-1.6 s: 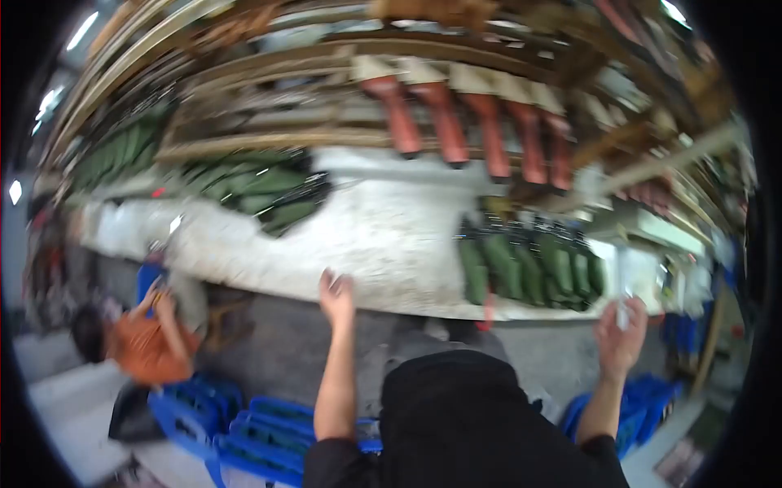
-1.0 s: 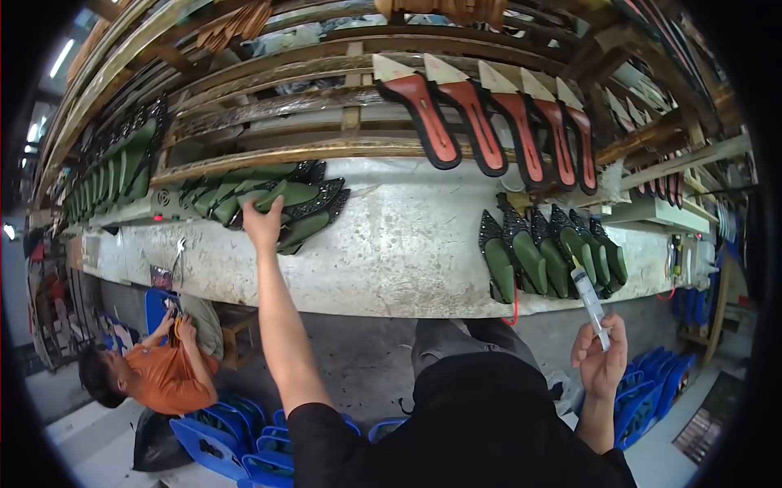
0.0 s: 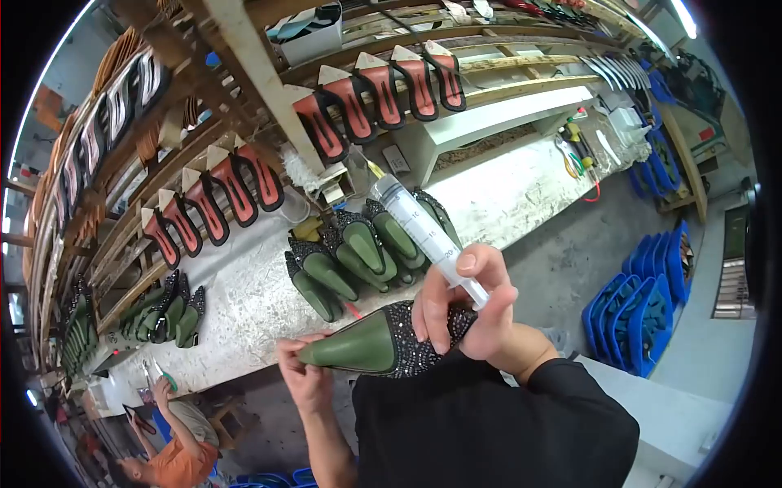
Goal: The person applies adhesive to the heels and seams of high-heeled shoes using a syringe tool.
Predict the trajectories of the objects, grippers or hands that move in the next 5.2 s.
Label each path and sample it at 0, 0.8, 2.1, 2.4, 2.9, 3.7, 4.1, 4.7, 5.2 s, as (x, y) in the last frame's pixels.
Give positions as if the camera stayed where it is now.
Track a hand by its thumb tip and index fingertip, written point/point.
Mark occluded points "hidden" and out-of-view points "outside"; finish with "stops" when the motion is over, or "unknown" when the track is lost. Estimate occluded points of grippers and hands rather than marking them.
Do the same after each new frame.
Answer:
clear syringe with yellow needle hub: (422, 229) (395, 408) (311, 442) (307, 445) (302, 443) (305, 446) (306, 446) stops
black studded shoe on green last: (385, 342) (279, 361) (230, 392) (227, 395) (221, 393) (216, 392) (214, 389) (207, 387) (206, 386)
left hand: (316, 366)/(301, 347) (320, 423)/(298, 324) (271, 449)/(250, 363) (265, 449)/(246, 366) (261, 446)/(236, 366) (261, 443)/(230, 365) (257, 435)/(226, 362) (254, 429)/(216, 363) (252, 425)/(211, 362)
right hand: (496, 304)/(444, 277) (496, 474)/(446, 454) outside/(333, 476) outside/(328, 480) outside/(322, 478) outside/(326, 478) outside/(326, 477) outside/(328, 475) outside/(330, 474)

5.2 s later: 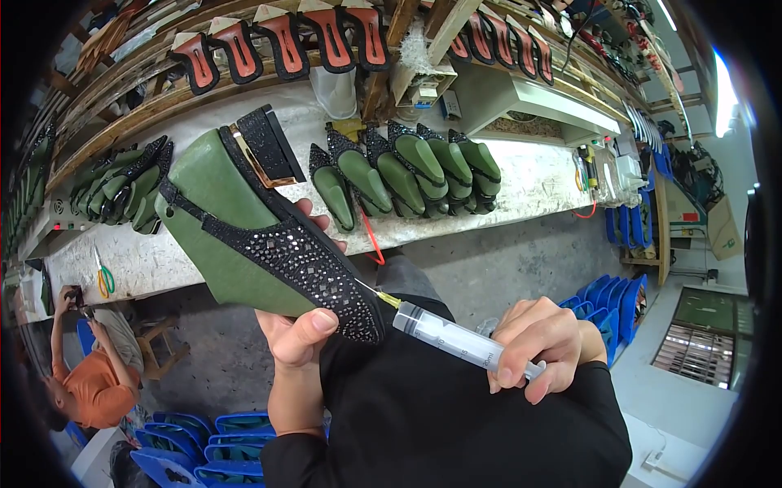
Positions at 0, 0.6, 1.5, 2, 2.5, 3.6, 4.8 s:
clear syringe with yellow needle hub: (455, 340) (453, 337) (444, 335) (440, 341) (451, 340) (417, 236) (457, 197)
black studded shoe on green last: (265, 228) (264, 224) (271, 231) (265, 236) (257, 238) (304, 239) (396, 239)
left hand: (329, 316)/(266, 203) (323, 305)/(263, 201) (276, 259)/(268, 200) (245, 238)/(253, 203) (228, 242)/(241, 210) (324, 291)/(314, 208) (355, 246)/(396, 230)
right hand: (518, 403)/(500, 378) (519, 398)/(498, 375) (509, 392)/(485, 371) (507, 393)/(482, 373) (545, 384)/(509, 367) (413, 361)/(402, 303) (404, 263)/(444, 229)

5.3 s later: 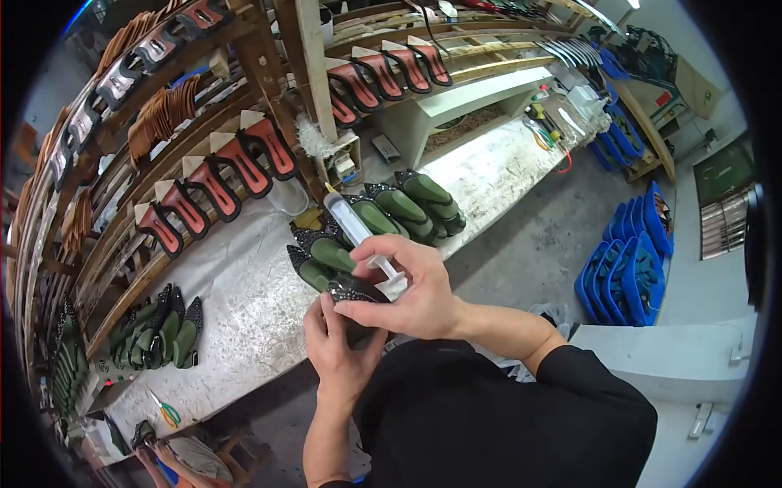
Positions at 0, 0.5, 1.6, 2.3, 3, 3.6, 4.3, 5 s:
clear syringe with yellow needle hub: (359, 235) (400, 330) (373, 341) (383, 349) (389, 352) (390, 357) (386, 362) (382, 364)
black studded shoe on green last: (354, 303) (311, 325) (298, 335) (302, 339) (298, 337) (291, 335) (282, 337) (274, 340)
left hand: (379, 324)/(324, 288) (368, 373)/(269, 293) (355, 384)/(260, 305) (358, 386)/(261, 310) (356, 383)/(256, 307) (351, 383)/(252, 303) (341, 379)/(238, 305) (319, 377)/(236, 299)
right hand: (359, 308)/(359, 260) (502, 401)/(453, 380) (465, 410)/(425, 383) (465, 408)/(433, 389) (465, 405)/(437, 389) (470, 402)/(440, 388) (463, 401)/(435, 387) (465, 397)/(438, 387)

